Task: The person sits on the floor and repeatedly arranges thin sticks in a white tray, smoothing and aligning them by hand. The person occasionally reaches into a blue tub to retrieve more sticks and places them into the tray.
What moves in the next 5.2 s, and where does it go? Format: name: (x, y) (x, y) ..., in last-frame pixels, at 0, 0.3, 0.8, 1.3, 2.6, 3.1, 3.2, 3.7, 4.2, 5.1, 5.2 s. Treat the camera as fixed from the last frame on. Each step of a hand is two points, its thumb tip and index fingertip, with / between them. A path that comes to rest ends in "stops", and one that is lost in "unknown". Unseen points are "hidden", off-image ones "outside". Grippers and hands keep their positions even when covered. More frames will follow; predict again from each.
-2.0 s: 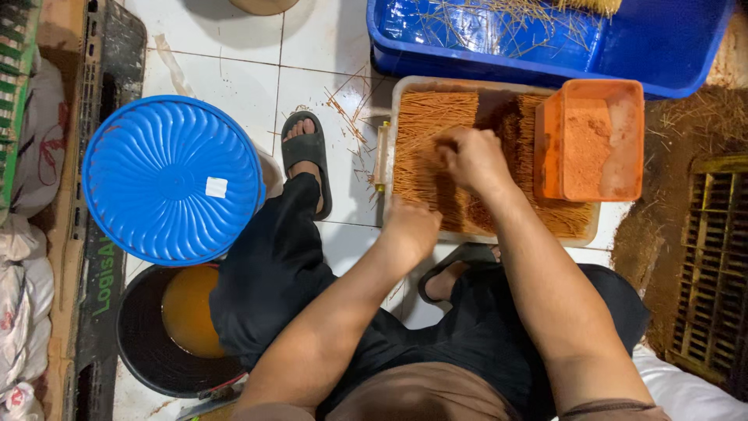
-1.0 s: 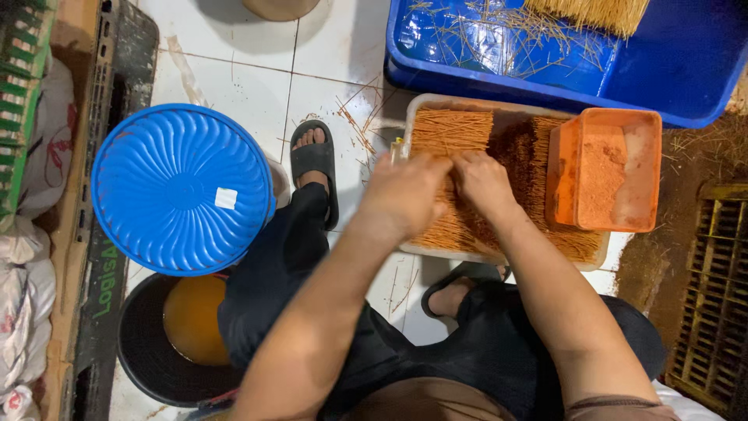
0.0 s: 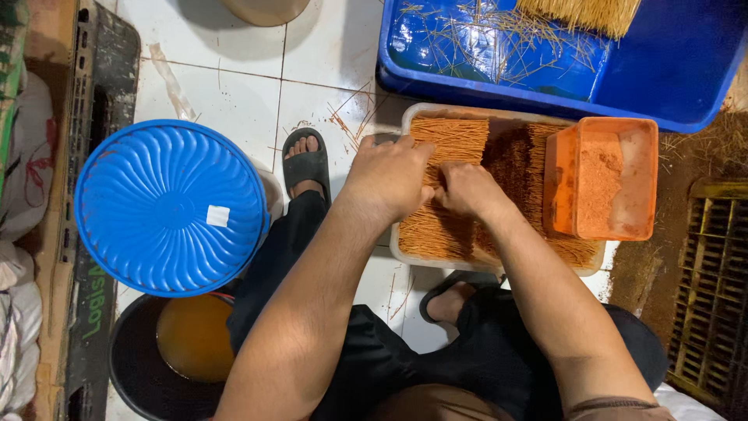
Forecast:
right hand: (441, 190)/(449, 179) (440, 174)/(443, 167) (458, 191)/(441, 151) (442, 197)/(442, 160) (448, 168)/(448, 142) (453, 160)/(452, 145) (439, 174)/(450, 154) (446, 207)/(434, 199) (455, 179)/(443, 168) (510, 143)/(499, 151) (520, 138)/(501, 149)

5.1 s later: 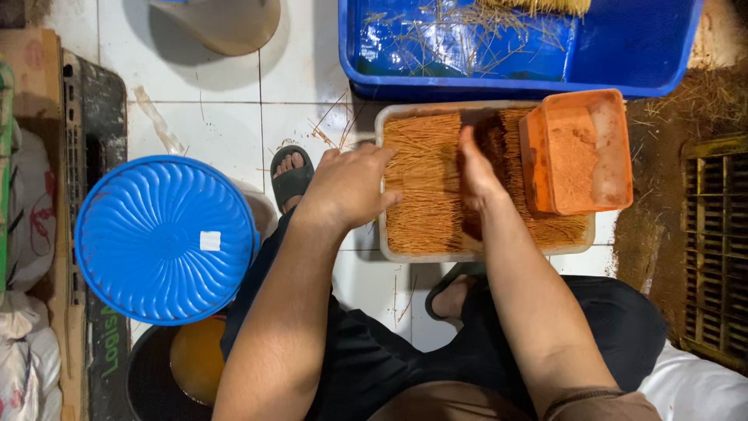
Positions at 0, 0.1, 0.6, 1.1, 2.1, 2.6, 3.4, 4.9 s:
right hand: (477, 129)/(472, 139) (485, 124)/(474, 137) (490, 144)/(471, 154) (489, 161)/(468, 169) (489, 128)/(482, 144) (499, 108)/(485, 118) (418, 169)/(409, 153) (422, 163)/(423, 141)

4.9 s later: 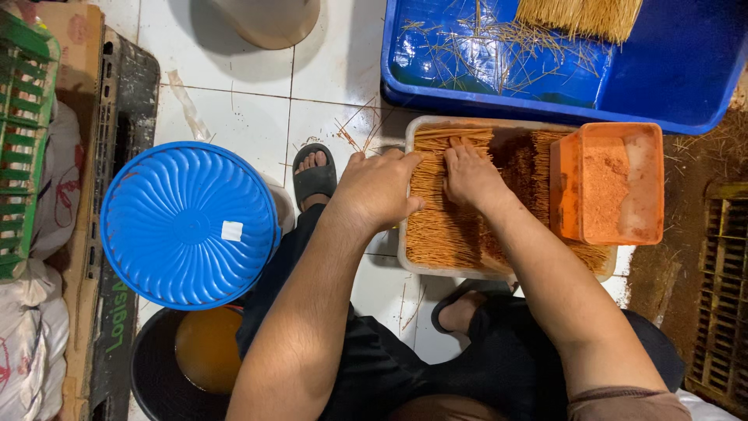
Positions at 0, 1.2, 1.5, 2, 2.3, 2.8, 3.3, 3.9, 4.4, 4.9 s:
orange seasoned sticks: (446, 196) (460, 177) (460, 177) (460, 177) (460, 177) (460, 177) (460, 177) (460, 177) (451, 209) (456, 212)
small jar with red lid: hidden (146, 263) (133, 269) (92, 287) (548, 294) (559, 308) outside hidden hidden hidden
left hand: (420, 208)/(413, 158) (174, 290)/(124, 289) (170, 242)/(151, 238) (132, 307)/(18, 267) (525, 299)/(542, 160) (613, 343)/(684, 273) (612, 340)/(660, 277) (515, 211)/(530, 162) (467, 194)/(459, 135) (453, 193)/(439, 126)
right hand: (448, 177)/(451, 156) (186, 286)/(165, 258) (207, 230)/(193, 200) (304, 246)/(295, 169) (513, 321)/(540, 224) (529, 319)/(570, 305) (521, 368)/(536, 359) (590, 212)/(593, 191) (516, 148)/(503, 163) (452, 198)/(452, 190)

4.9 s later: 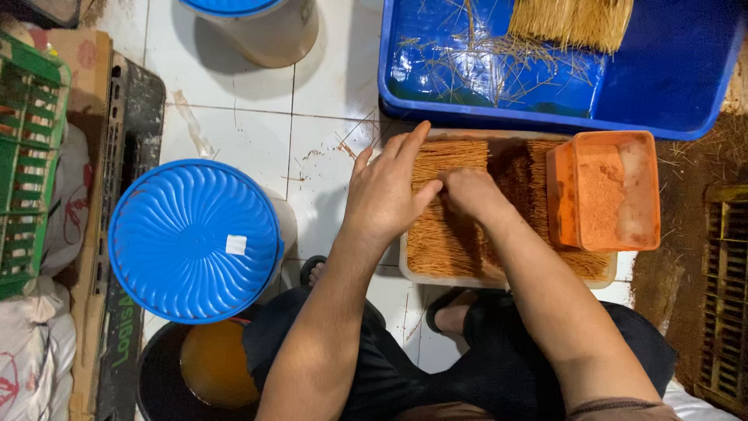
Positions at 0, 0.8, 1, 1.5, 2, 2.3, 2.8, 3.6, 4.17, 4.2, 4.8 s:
right hand: (445, 196)/(445, 188) (448, 178)/(444, 168) (442, 192)/(440, 190) (478, 159)/(480, 149) (510, 148)/(489, 158) (512, 158)/(516, 146) (588, 172)/(585, 172) (447, 171)/(443, 167) (446, 170)/(452, 146) (454, 164)/(462, 143) (488, 148)/(499, 148)

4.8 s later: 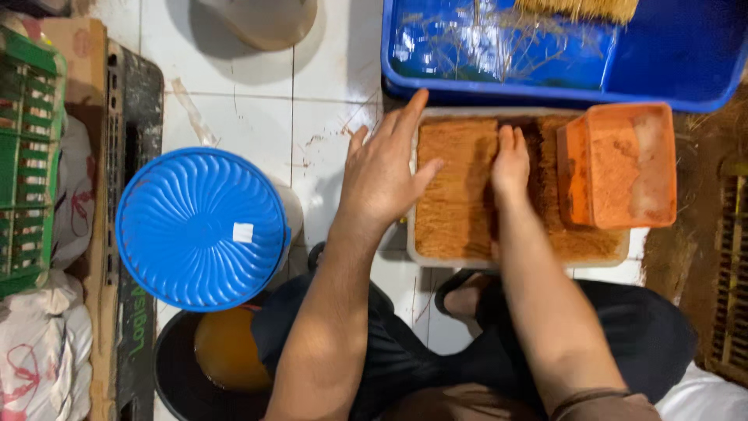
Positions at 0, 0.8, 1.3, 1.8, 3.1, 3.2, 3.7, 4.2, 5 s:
orange seasoned sticks: (456, 188) (459, 187) (462, 184) (471, 184) (468, 177) (469, 180) (461, 162) stops
bundle of pale yellow sticks: (547, 8) (547, 8) (547, 8) (547, 8) (547, 8) (547, 8) (547, 8) (547, 8) (509, 51)
left hand: (439, 168)/(417, 93) (440, 167)/(406, 76) (446, 167)/(421, 78) (445, 183)/(419, 98) (422, 227)/(394, 152) (422, 232)/(395, 162) (430, 177)/(401, 116) (450, 59)/(417, 20) (461, 56)/(430, 54)
right hand: (497, 129)/(507, 128) (423, 203)/(432, 170) (425, 264)/(439, 240) (437, 247)/(436, 245) (513, 171)/(492, 174) (512, 172)/(495, 180) (683, 84)/(671, 70) (624, 49)/(646, 46) (491, 55)/(534, 51)

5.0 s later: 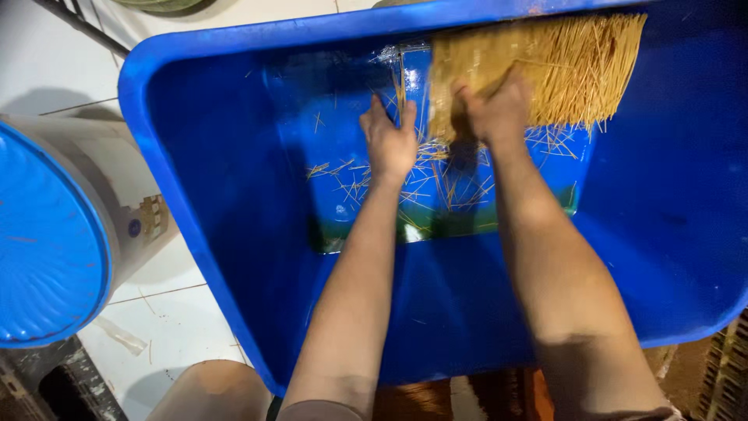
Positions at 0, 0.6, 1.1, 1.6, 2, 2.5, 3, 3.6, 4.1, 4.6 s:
bundle of pale yellow sticks: (479, 80) (451, 88) (437, 93) (475, 225) (447, 99) (538, 261) (456, 393) (425, 397) (446, 391) outside
left hand: (411, 104)/(371, 97) (427, 90)/(394, 81) (425, 80)/(387, 86) (477, 233)/(450, 198) (430, 63)/(409, 49) (480, 206)/(423, 151) (426, 366)/(425, 331) (417, 345)/(418, 319) (432, 366)/(430, 334) outside/(470, 391)
right hand: (456, 79)/(519, 55) (470, 63)/(510, 60) (434, 102)/(476, 93) (479, 248)/(468, 219) (437, 88)/(435, 65) (510, 250)/(489, 185) (447, 357)/(431, 317) (425, 360)/(438, 317) (449, 372)/(448, 361) (458, 360)/(448, 341)

